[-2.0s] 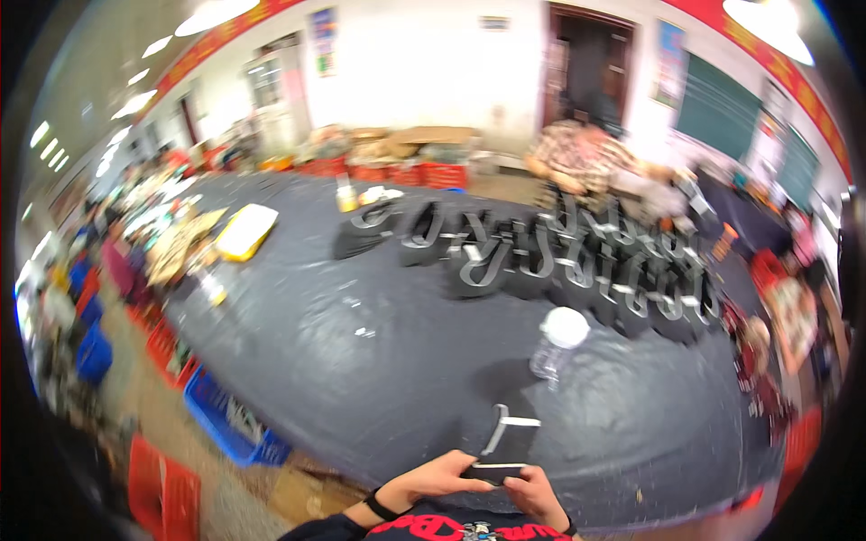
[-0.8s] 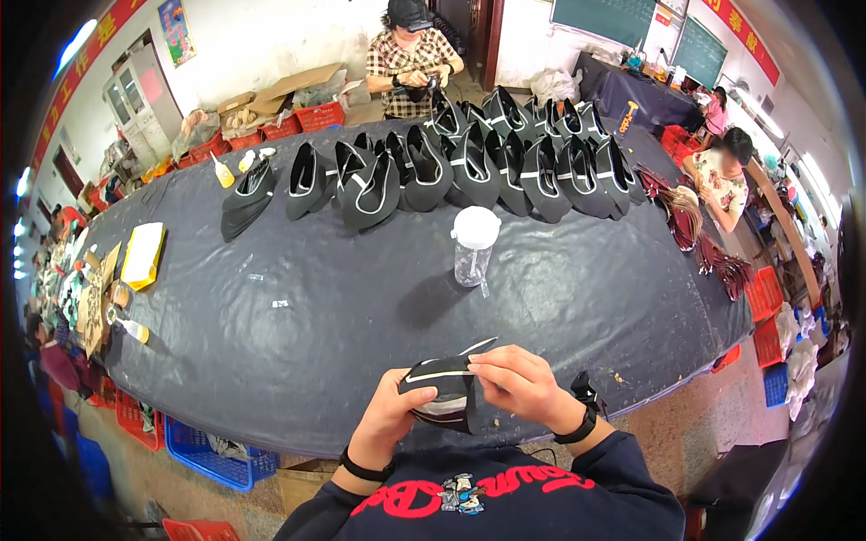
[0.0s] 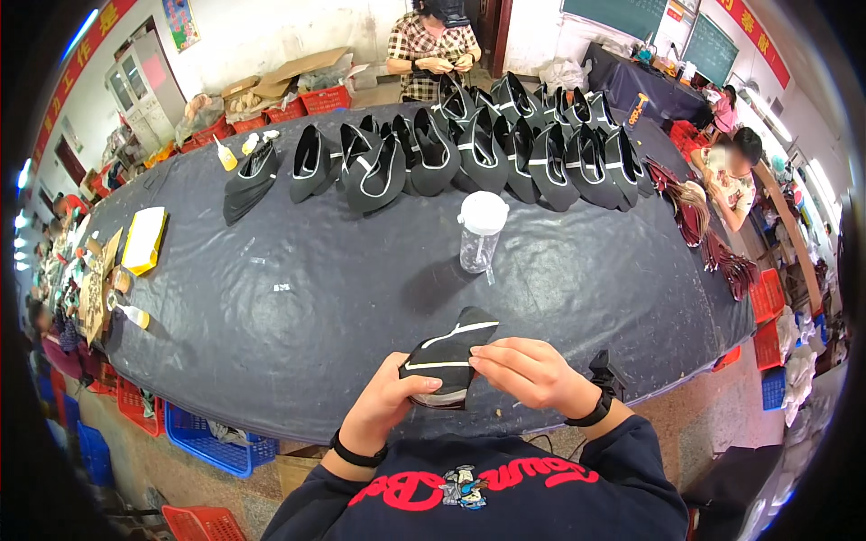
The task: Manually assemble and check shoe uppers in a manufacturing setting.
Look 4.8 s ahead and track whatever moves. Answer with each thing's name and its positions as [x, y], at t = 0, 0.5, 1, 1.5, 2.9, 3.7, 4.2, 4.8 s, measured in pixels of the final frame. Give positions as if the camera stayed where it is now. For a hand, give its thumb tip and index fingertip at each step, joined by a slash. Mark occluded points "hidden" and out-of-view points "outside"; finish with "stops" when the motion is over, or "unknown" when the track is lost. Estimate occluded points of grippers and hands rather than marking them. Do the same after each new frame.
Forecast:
black shoe upper with white trim: [447, 358] [446, 363] [437, 325] [434, 342] [415, 352] [419, 352] [437, 386] [424, 374]
left hand: [436, 384]/[455, 363] [435, 383]/[453, 364] [456, 371]/[457, 366] [411, 330]/[435, 329] [414, 346]/[423, 341] [388, 335]/[408, 348] [416, 352]/[426, 362] [433, 369]/[426, 338]
right hand: [491, 374]/[483, 358] [489, 373]/[481, 358] [484, 360]/[483, 354] [473, 369]/[472, 365] [465, 374]/[462, 375] [459, 372]/[456, 374] [464, 353]/[469, 347] [462, 367]/[456, 354]

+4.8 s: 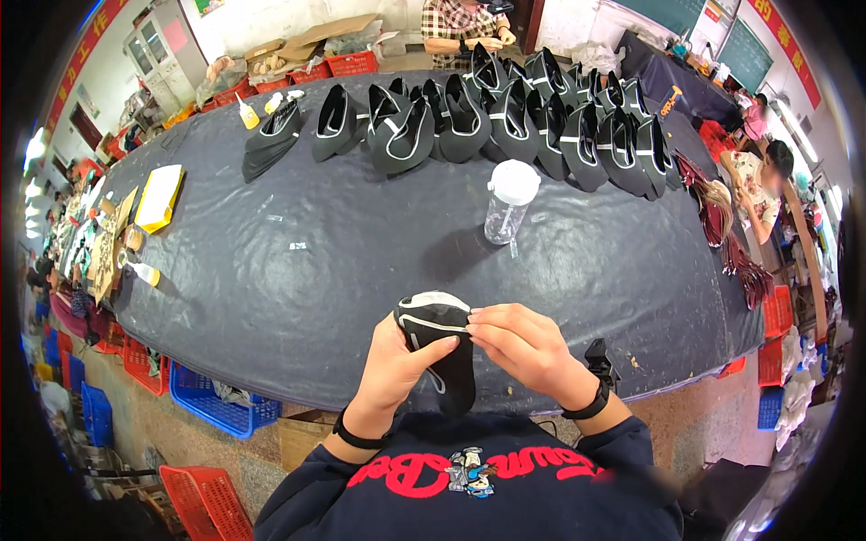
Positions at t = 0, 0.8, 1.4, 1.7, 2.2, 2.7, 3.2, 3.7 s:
black shoe upper with white trim: [444, 344] [428, 343] [466, 373] [461, 365] [458, 361] [456, 355] [458, 364] [451, 355]
left hand: [454, 339]/[448, 306] [464, 359]/[455, 360] [451, 346]/[457, 361] [436, 335]/[453, 340] [434, 336]/[441, 328] [456, 349]/[457, 337] [433, 338]/[441, 329] [441, 345]/[441, 329]
right hand: [484, 339]/[480, 324] [484, 332]/[483, 325] [477, 306]/[479, 298] [478, 353]/[490, 332] [481, 344]/[486, 339] [470, 341]/[469, 341] [479, 339]/[480, 324] [464, 361]/[463, 351]

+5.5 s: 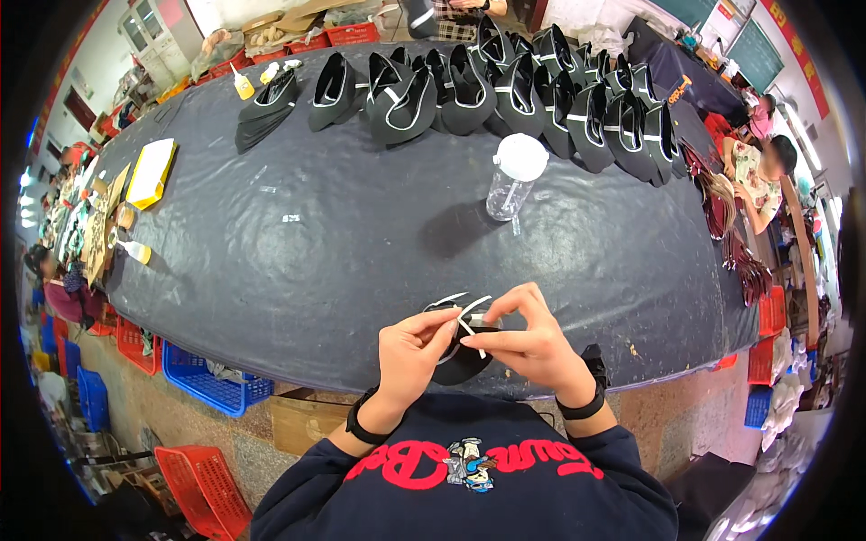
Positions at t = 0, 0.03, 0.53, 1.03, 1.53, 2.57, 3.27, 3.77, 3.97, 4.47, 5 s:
black shoe upper with white trim: [457, 342] [458, 342] [465, 341] [469, 340] [455, 319] [455, 321] [455, 328] [461, 337] stops
left hand: [451, 323]/[455, 307] [453, 324]/[458, 309] [445, 308]/[450, 309] [440, 293]/[449, 294] [435, 274]/[439, 277] [457, 289]/[443, 260] [458, 287]/[443, 265] [454, 289]/[448, 273] [455, 291]/[449, 276] [460, 296]/[448, 275] [453, 293]/[437, 270]
right hand: [488, 349]/[469, 338] [489, 346]/[472, 334] [493, 294]/[484, 270] [488, 290]/[481, 276] [462, 323]/[464, 314] [482, 318]/[475, 302] [479, 323]/[470, 304] [483, 324]/[480, 316] [487, 325]/[484, 313] [483, 324]/[479, 314] [482, 337]/[472, 326]

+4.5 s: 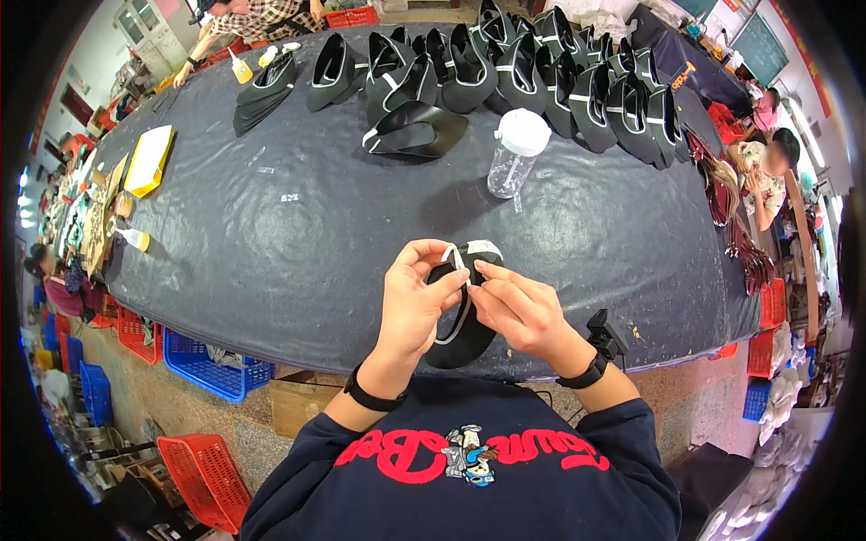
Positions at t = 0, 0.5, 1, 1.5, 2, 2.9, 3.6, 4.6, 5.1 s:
black shoe upper with white trim: [463, 308] [467, 311] [485, 325] [485, 328] [483, 334] [454, 324] [461, 345] [484, 337] [482, 338]
left hand: [460, 270]/[448, 248] [453, 267]/[437, 244] [485, 306]/[475, 267] [484, 310]/[477, 315] [482, 309]/[466, 324] [465, 317]/[458, 322] [387, 273]/[476, 299] [474, 336]/[474, 348] [471, 333]/[480, 337]
right hand: [484, 299]/[480, 288] [483, 313]/[472, 301] [487, 260]/[483, 252] [489, 269]/[487, 257] [484, 273]/[479, 263] [481, 303]/[474, 285] [473, 330]/[461, 282] [488, 266]/[483, 264] [488, 266]/[483, 264]

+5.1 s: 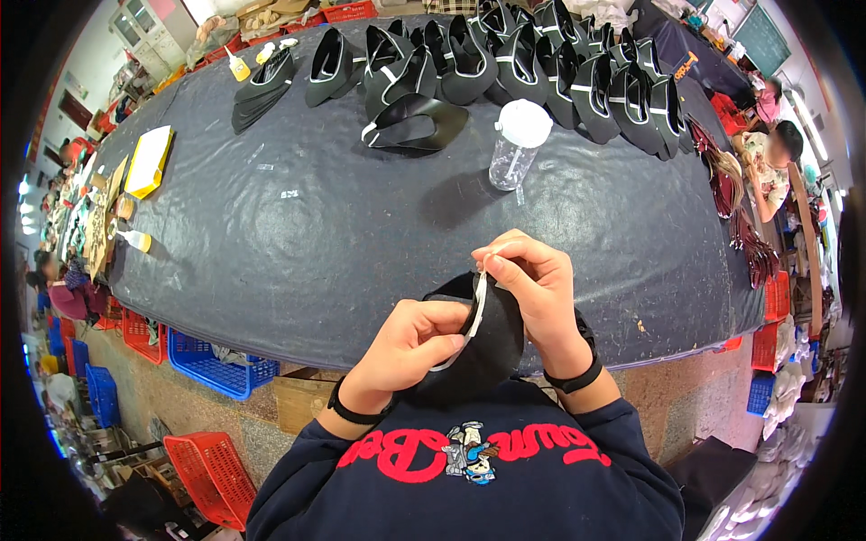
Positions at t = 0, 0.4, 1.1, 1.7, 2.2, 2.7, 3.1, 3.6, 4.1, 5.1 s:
black shoe upper with white trim: [483, 335] [464, 315] [463, 329] [451, 334] [479, 347] [476, 338] [476, 334] [471, 331] [476, 285] [490, 283]
left hand: [471, 331]/[481, 334] [446, 292]/[476, 288] [455, 307]/[482, 298] [457, 286]/[460, 309] [468, 328]/[467, 319] [456, 337]/[450, 347] [456, 333]/[472, 329] [481, 319]/[486, 316] [484, 337]/[479, 325] [485, 359]/[478, 351]
right hand: [488, 262]/[483, 259] [490, 299]/[493, 283] [492, 312]/[493, 296] [477, 331]/[471, 311] [470, 276]/[471, 278] [469, 280]/[469, 278] [472, 271]/[471, 270] [467, 299]/[469, 296] [497, 292]/[505, 286] [509, 317]/[517, 311]

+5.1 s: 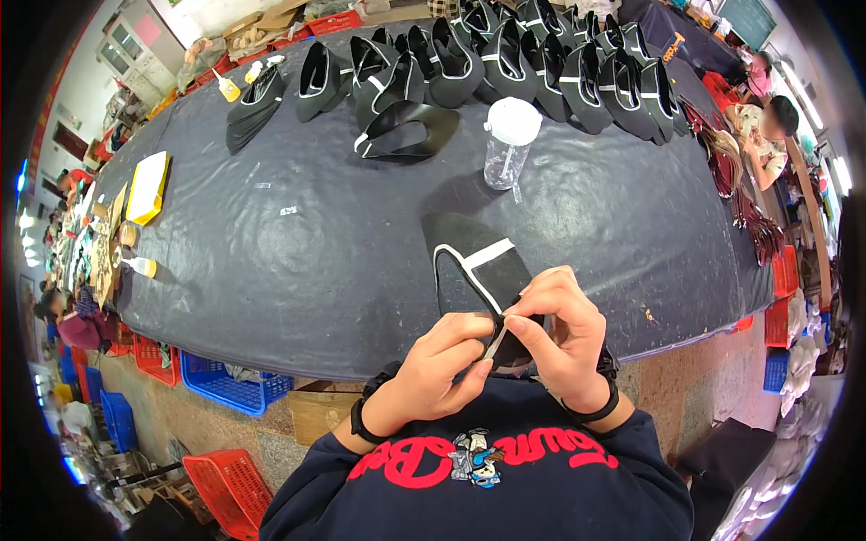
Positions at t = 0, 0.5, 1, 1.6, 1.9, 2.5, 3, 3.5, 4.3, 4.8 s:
black shoe upper with white trim: [487, 287] [487, 293] [501, 292] [498, 292] [504, 320] [475, 377] [464, 387] [464, 383] [478, 396] [388, 294]
left hand: [488, 363]/[480, 356] [490, 385]/[485, 377] [486, 381]/[483, 371] [481, 377]/[483, 364] [463, 377]/[462, 370] [430, 324]/[455, 357] [464, 349]/[461, 367] [451, 367]/[449, 372] [464, 376]/[451, 385] [362, 296]/[361, 292]
right hand: [508, 320]/[515, 313] [527, 314]/[531, 308] [516, 338]/[524, 332] [504, 333]/[509, 319] [538, 288]/[528, 264] [474, 349]/[504, 357] [477, 355]/[491, 366] [495, 351]/[508, 362] [494, 374]/[494, 377] [465, 297]/[454, 260]

